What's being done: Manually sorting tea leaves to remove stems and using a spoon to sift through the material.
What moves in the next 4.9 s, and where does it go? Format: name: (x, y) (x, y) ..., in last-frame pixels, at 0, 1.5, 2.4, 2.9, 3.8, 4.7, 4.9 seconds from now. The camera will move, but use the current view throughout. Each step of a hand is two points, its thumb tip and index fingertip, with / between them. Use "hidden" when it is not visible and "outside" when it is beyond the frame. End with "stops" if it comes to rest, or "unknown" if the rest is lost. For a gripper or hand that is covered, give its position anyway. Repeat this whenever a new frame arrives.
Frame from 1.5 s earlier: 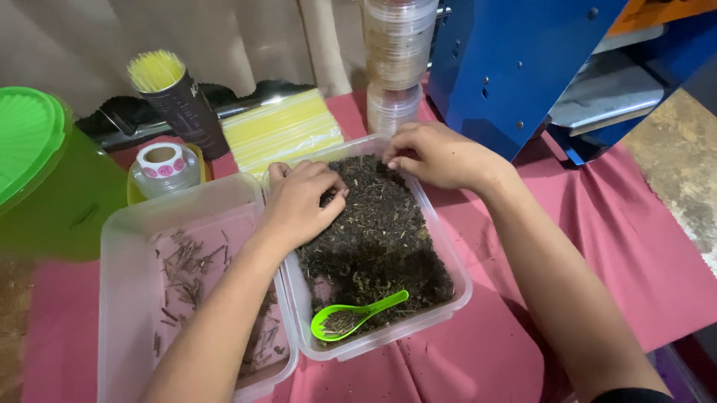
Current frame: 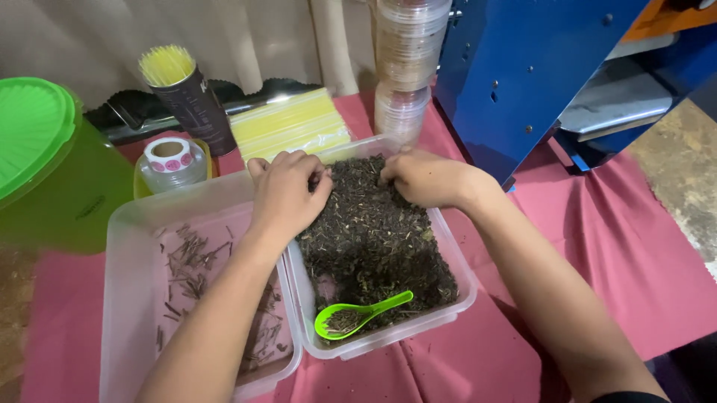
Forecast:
left hand: (326, 175)/(317, 186) (336, 179)/(332, 178) (350, 179)/(345, 179) (339, 188)/(340, 166) (335, 186)/(335, 175) (336, 189)/(333, 184) (336, 187)/(333, 185)
right hand: (397, 181)/(384, 190) (372, 161)/(370, 155) (362, 169)/(360, 168) (368, 257)/(372, 255) (411, 152)/(419, 159) (372, 177)/(370, 169) (374, 171)/(373, 165)

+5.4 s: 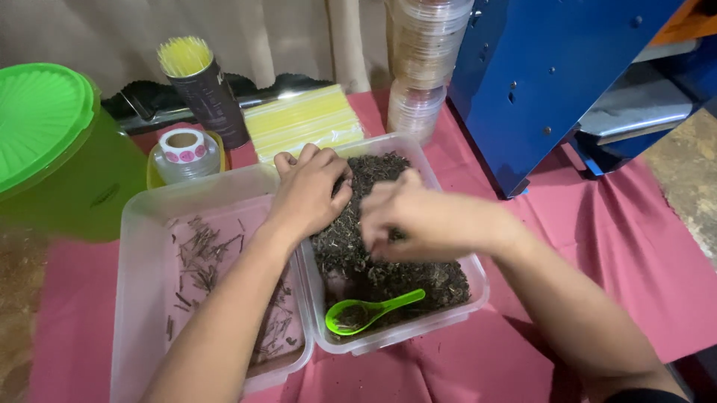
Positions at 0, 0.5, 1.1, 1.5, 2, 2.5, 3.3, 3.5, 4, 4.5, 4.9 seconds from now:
left hand: (346, 188)/(344, 187) (346, 186)/(341, 188) (346, 184)/(341, 186) (346, 185)/(342, 186) (347, 186)/(344, 186) (366, 185)/(363, 179) (365, 184)/(360, 188) (369, 184)/(363, 190) (364, 171)/(352, 196) (364, 171)/(350, 197) (361, 171)/(346, 197)
right hand: (373, 255)/(378, 256) (370, 246)/(376, 249) (391, 176)/(383, 163) (387, 176)/(385, 166) (385, 173)/(387, 168) (378, 184)/(387, 179) (377, 186)/(385, 183) (374, 187)/(385, 184) (364, 301)/(372, 299) (369, 254)/(370, 256) (412, 186)/(409, 183)

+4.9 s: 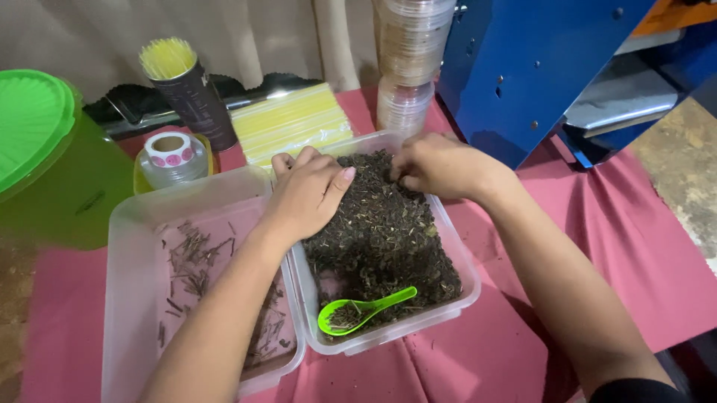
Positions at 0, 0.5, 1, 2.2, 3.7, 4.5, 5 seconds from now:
green plastic spoon: (364, 310) (364, 310) (364, 310) (334, 319) (315, 295) (186, 211) (209, 194)
left hand: (350, 171)/(337, 198) (353, 173)/(339, 198) (353, 170)/(338, 198) (356, 172)/(341, 199) outside outside outside
right hand: (403, 184)/(400, 182) (399, 190)/(398, 184) (386, 189)/(389, 185) (361, 332)/(350, 330) (366, 258)/(359, 270) (272, 178)/(260, 186) (277, 165)/(265, 175)

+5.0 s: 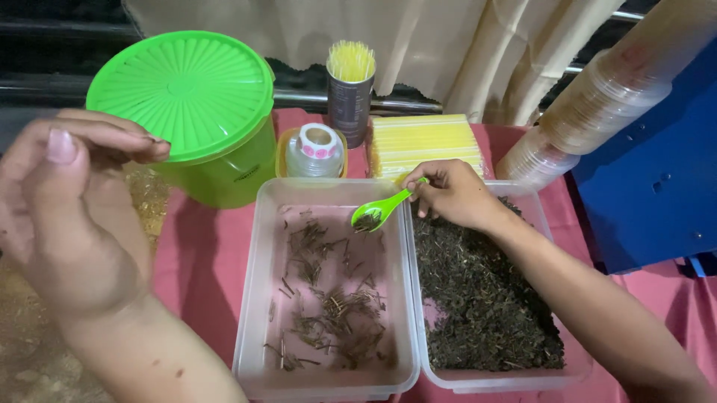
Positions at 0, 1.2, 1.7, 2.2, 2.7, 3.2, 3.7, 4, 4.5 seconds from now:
green plastic spoon: (384, 208) (382, 193) (384, 193) (379, 194) (371, 199) (366, 230) (372, 215) (357, 250) (356, 248)
left hand: (70, 139)/(131, 147) (13, 147)/(54, 159) (16, 144)/(77, 153) (16, 143)/(78, 154) (26, 149)/(84, 174) (22, 152)/(86, 175) (24, 157)/(79, 182) (33, 155)/(84, 177) (24, 152)/(85, 178)
right hand: (417, 184)/(401, 190) (408, 170)/(399, 175) (412, 171)/(400, 176) (410, 176)/(400, 176) (398, 186)/(395, 190) (401, 208)/(395, 213) (399, 198)/(401, 200) (378, 237)/(376, 240) (375, 237)/(376, 239)

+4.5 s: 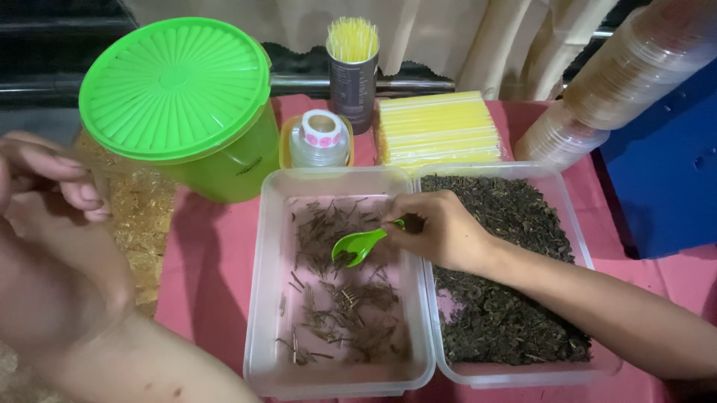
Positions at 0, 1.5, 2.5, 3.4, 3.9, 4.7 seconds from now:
green plastic spoon: (364, 242) (305, 281) (404, 184) (428, 176) (547, 222) (594, 249)
left hand: outside/(67, 184) (10, 148)/(78, 174) (4, 151)/(77, 172) (15, 162)/(78, 173) (81, 225)/(95, 195) (466, 255)/(455, 270)
right hand: (384, 229)/(385, 232) (320, 276)/(322, 272) (430, 169)/(436, 172) (456, 175)/(460, 175) (592, 209)/(597, 212) (665, 252)/(660, 249)

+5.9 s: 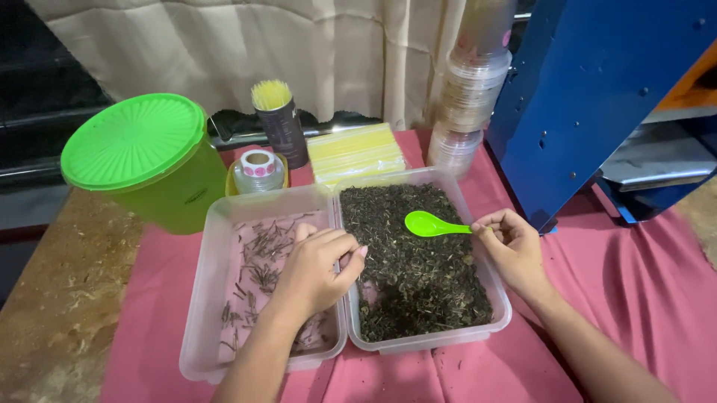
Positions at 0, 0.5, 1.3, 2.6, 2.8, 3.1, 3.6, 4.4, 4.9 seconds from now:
green plastic spoon: (437, 226) (439, 225) (435, 219) (435, 220) (439, 220) (446, 221) (453, 227) (412, 279) (414, 252)
left hand: (362, 253)/(350, 265) (329, 228)/(337, 245) (296, 175)/(303, 198) (342, 182)/(343, 200) stops
right hand: (477, 227)/(477, 224) (475, 232)/(472, 220) (465, 229)/(467, 217) (467, 229)/(468, 220) (470, 228)/(473, 222) (485, 231)/(472, 218) (484, 230)/(478, 224) (456, 287)/(448, 281) (442, 275)/(448, 280)

